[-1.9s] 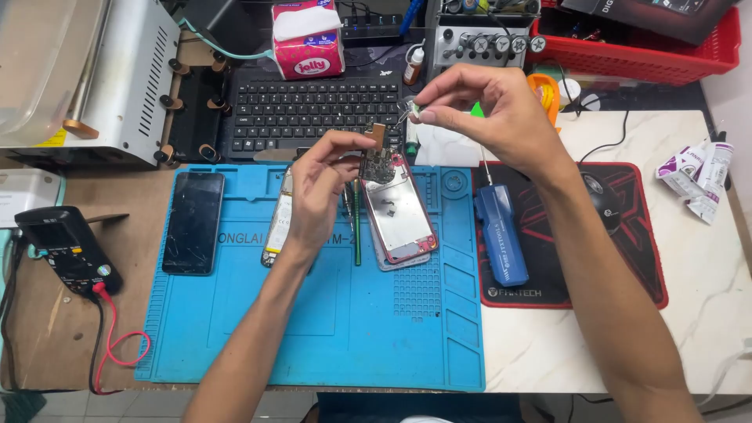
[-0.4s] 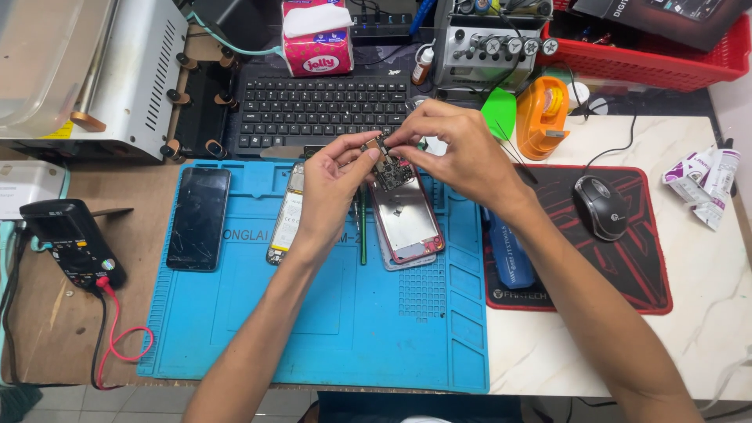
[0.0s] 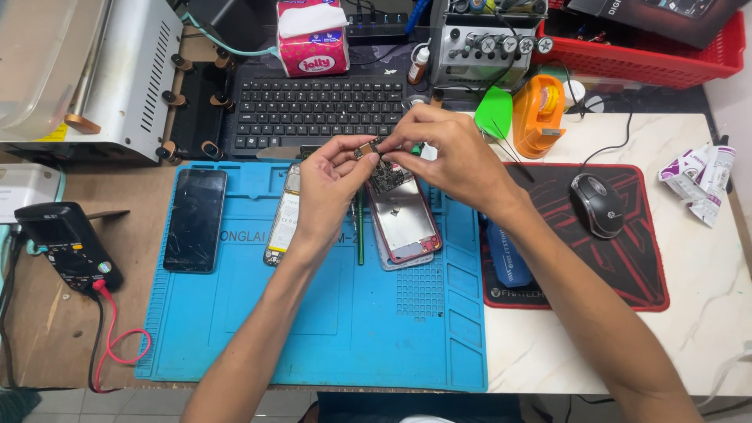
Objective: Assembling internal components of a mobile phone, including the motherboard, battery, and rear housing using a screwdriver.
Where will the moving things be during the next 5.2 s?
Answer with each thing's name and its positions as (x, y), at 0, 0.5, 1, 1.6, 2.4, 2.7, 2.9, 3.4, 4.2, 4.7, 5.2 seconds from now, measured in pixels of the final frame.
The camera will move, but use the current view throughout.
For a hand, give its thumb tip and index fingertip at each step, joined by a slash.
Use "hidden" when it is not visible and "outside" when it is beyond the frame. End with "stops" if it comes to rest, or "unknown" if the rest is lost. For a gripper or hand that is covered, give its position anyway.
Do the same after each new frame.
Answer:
phone motherboard: (383, 167) (380, 170) (383, 170) (385, 172) (367, 174) (361, 163) (357, 154) (357, 150) (381, 163) (373, 157) (374, 158)
left hand: (378, 157)/(374, 135) (375, 159)/(373, 139) (377, 160)/(375, 140) (375, 159)/(379, 142) (360, 153)/(363, 143) (345, 147)/(352, 136) (343, 151)/(347, 132) (345, 150)/(347, 127) (370, 159)/(374, 141) (364, 155)/(365, 135) (365, 154)/(367, 134)
right hand: (388, 155)/(383, 147) (388, 159)/(383, 149) (387, 159)/(387, 150) (391, 154)/(388, 148) (400, 137)/(399, 133) (397, 204)/(385, 198) (406, 209)/(393, 203) (407, 207)/(402, 195) (397, 153)/(386, 148) (391, 160)/(384, 149) (388, 145)/(382, 137)

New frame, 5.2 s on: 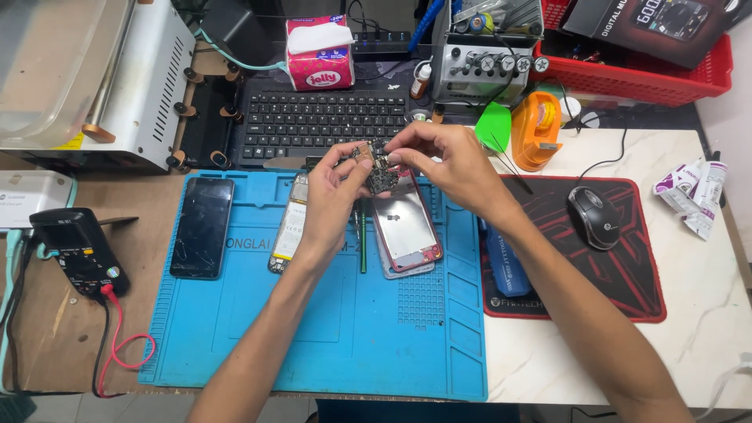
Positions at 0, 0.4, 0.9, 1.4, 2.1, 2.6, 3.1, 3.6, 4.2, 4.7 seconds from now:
phone motherboard: (377, 168) (377, 168) (378, 173) (377, 175) (376, 173) (375, 170) (388, 154) (363, 154) (360, 157) (372, 159)
small black camera module: (395, 217) (395, 217) (395, 217) (395, 217) (395, 217) (395, 217) (395, 217) (395, 217) (391, 212) (389, 152)
left hand: (369, 164)/(371, 145) (369, 164)/(372, 150) (373, 165)/(379, 154) (375, 164)/(377, 154) (378, 165)/(378, 158) (374, 158)/(377, 151) (353, 143)/(364, 140) (360, 158)/(355, 157) (357, 159)/(353, 156) (376, 161)/(374, 150)
right hand: (391, 156)/(386, 148) (389, 159)/(383, 149) (389, 161)/(381, 154) (388, 164)/(382, 158) (385, 164)/(383, 158) (387, 163)/(385, 150) (403, 179)/(402, 164) (399, 199)/(392, 197) (394, 209)/(389, 203) (387, 155)/(386, 142)

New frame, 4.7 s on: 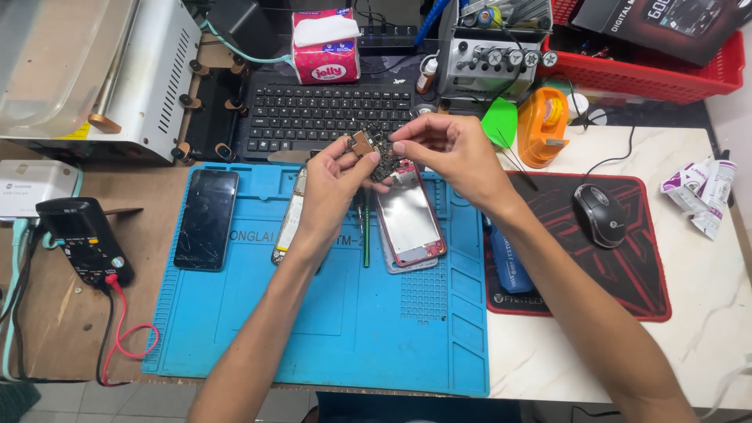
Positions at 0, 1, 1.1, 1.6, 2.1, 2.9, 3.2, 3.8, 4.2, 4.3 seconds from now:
phone motherboard: (376, 153) (379, 153) (378, 153) (375, 157) (374, 153) (384, 148) (372, 143) (330, 173) (340, 163) (353, 147)
phone body with screen and battery: (290, 217) (290, 217) (290, 217) (290, 217) (290, 217) (290, 217) (290, 217) (301, 227) (307, 216) (315, 194)
left hand: (381, 155)/(379, 144) (387, 161)/(386, 145) (391, 161)/(387, 144) (387, 161)/(385, 153) (387, 157)/(385, 145) (388, 160)/(391, 131) (376, 151)/(380, 126) (326, 224)/(288, 156) (327, 210)/(315, 170) (337, 187)/(320, 166)
right hand: (391, 149)/(391, 135) (391, 150)/(404, 130) (391, 151)/(405, 131) (390, 157)/(398, 133) (389, 163)/(389, 134) (394, 155)/(396, 130) (379, 167)/(385, 155) (341, 184)/(344, 181) (354, 168)/(353, 163) (370, 151)/(368, 143)

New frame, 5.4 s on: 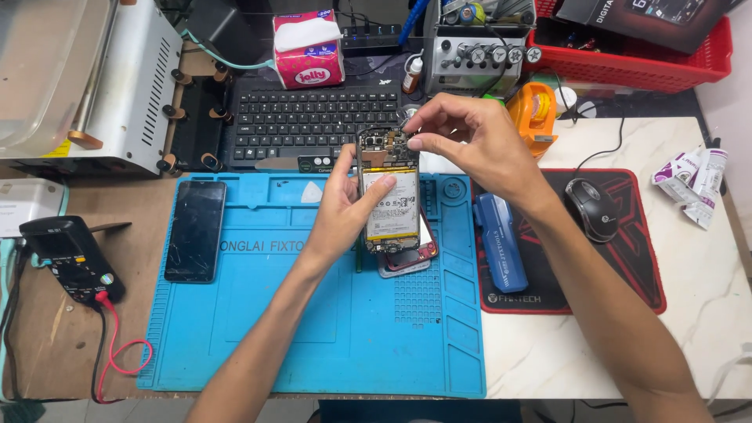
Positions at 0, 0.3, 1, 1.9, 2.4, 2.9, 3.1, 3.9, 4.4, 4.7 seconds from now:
phone motherboard: (387, 148) (386, 149) (383, 155) (378, 153) (364, 149) (369, 147) (359, 141) (312, 120) (300, 111) (301, 108)
phone body with screen and battery: (390, 193) (389, 193) (388, 198) (384, 196) (371, 192) (373, 188) (367, 185) (319, 163) (313, 152) (314, 150)
red phone housing with metal plate: (411, 253) (411, 253) (411, 253) (411, 253) (411, 253) (411, 253) (411, 253) (411, 253) (379, 212) (401, 151)
left hand: (395, 177)/(385, 149) (389, 171)/(386, 149) (365, 158)/(383, 163) (379, 169)/(377, 155) (366, 160)/(361, 144) (370, 163)/(365, 136) (361, 155)/(358, 139) (309, 138)/(314, 131) (273, 136)/(313, 120) (280, 145)/(315, 120)
right hand: (406, 143)/(405, 126) (406, 139)/(402, 125) (401, 145)/(406, 128) (398, 154)/(397, 150) (378, 161)/(381, 151) (371, 167)/(381, 156) (388, 155)/(382, 149) (405, 192)/(412, 172) (413, 180)/(408, 169) (427, 121)/(421, 110)

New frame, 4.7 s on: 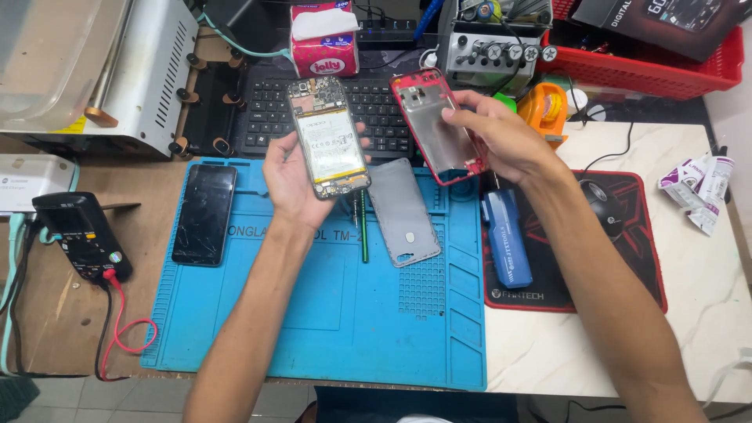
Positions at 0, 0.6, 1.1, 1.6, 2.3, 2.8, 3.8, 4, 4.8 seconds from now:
phone motherboard: (317, 95) (334, 90) hidden hidden hidden hidden hidden hidden hidden
phone body with screen and battery: (329, 137) (350, 129) (366, 133) (349, 134) (359, 137) (421, 149) (407, 143) (408, 163) (394, 164)
red phone housing with metal plate: (438, 127) (438, 79) (367, 118) (349, 121) (369, 120) hidden (430, 110) (424, 131) (403, 145)
left hand: (296, 131)/(330, 109) (329, 123)/(341, 102) (365, 141)/(342, 98) (346, 129)/(305, 97) (335, 127)/(329, 118) (410, 175)/(416, 145) (364, 149)/(376, 129) (375, 158)/(386, 145) (365, 139)/(368, 124)
right hand: (443, 114)/(437, 103) (469, 83)/(409, 99) (371, 158)/(369, 99) (354, 192)/(354, 121) (391, 150)/(376, 131) (453, 115)/(436, 109) (441, 131)/(437, 108) (421, 165)/(422, 151) (402, 151)/(405, 138)

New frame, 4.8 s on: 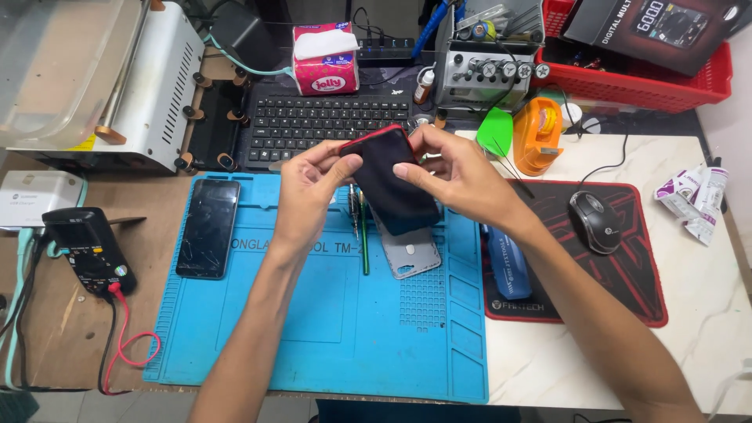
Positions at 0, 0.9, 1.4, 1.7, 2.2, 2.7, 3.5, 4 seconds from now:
phone body with screen and battery: (391, 180) (401, 191) (391, 168) (386, 170) (394, 162) (382, 165) (295, 141) (248, 133)
red phone housing with metal plate: (389, 174) (399, 176) (389, 157) (386, 165) (391, 154) (382, 162) (294, 139) (247, 132)
black and silver precision screwdriver: (355, 211) (355, 211) (355, 211) (355, 211) (355, 211) (355, 211) (355, 211) (347, 227)
left hand: (363, 157)/(366, 142) (387, 179)/(393, 171) (370, 170)/(375, 155) (373, 169)/(380, 162) (371, 169)/(374, 149) (377, 167)/(384, 161) (311, 142)/(279, 125) (257, 138)/(227, 126)
right hand: (399, 167)/(402, 155) (400, 176)/(398, 164) (406, 154)/(408, 148) (397, 171)/(397, 161) (403, 160)/(407, 151) (402, 161)/(402, 162) (373, 190)/(368, 186) (342, 198)/(362, 196)

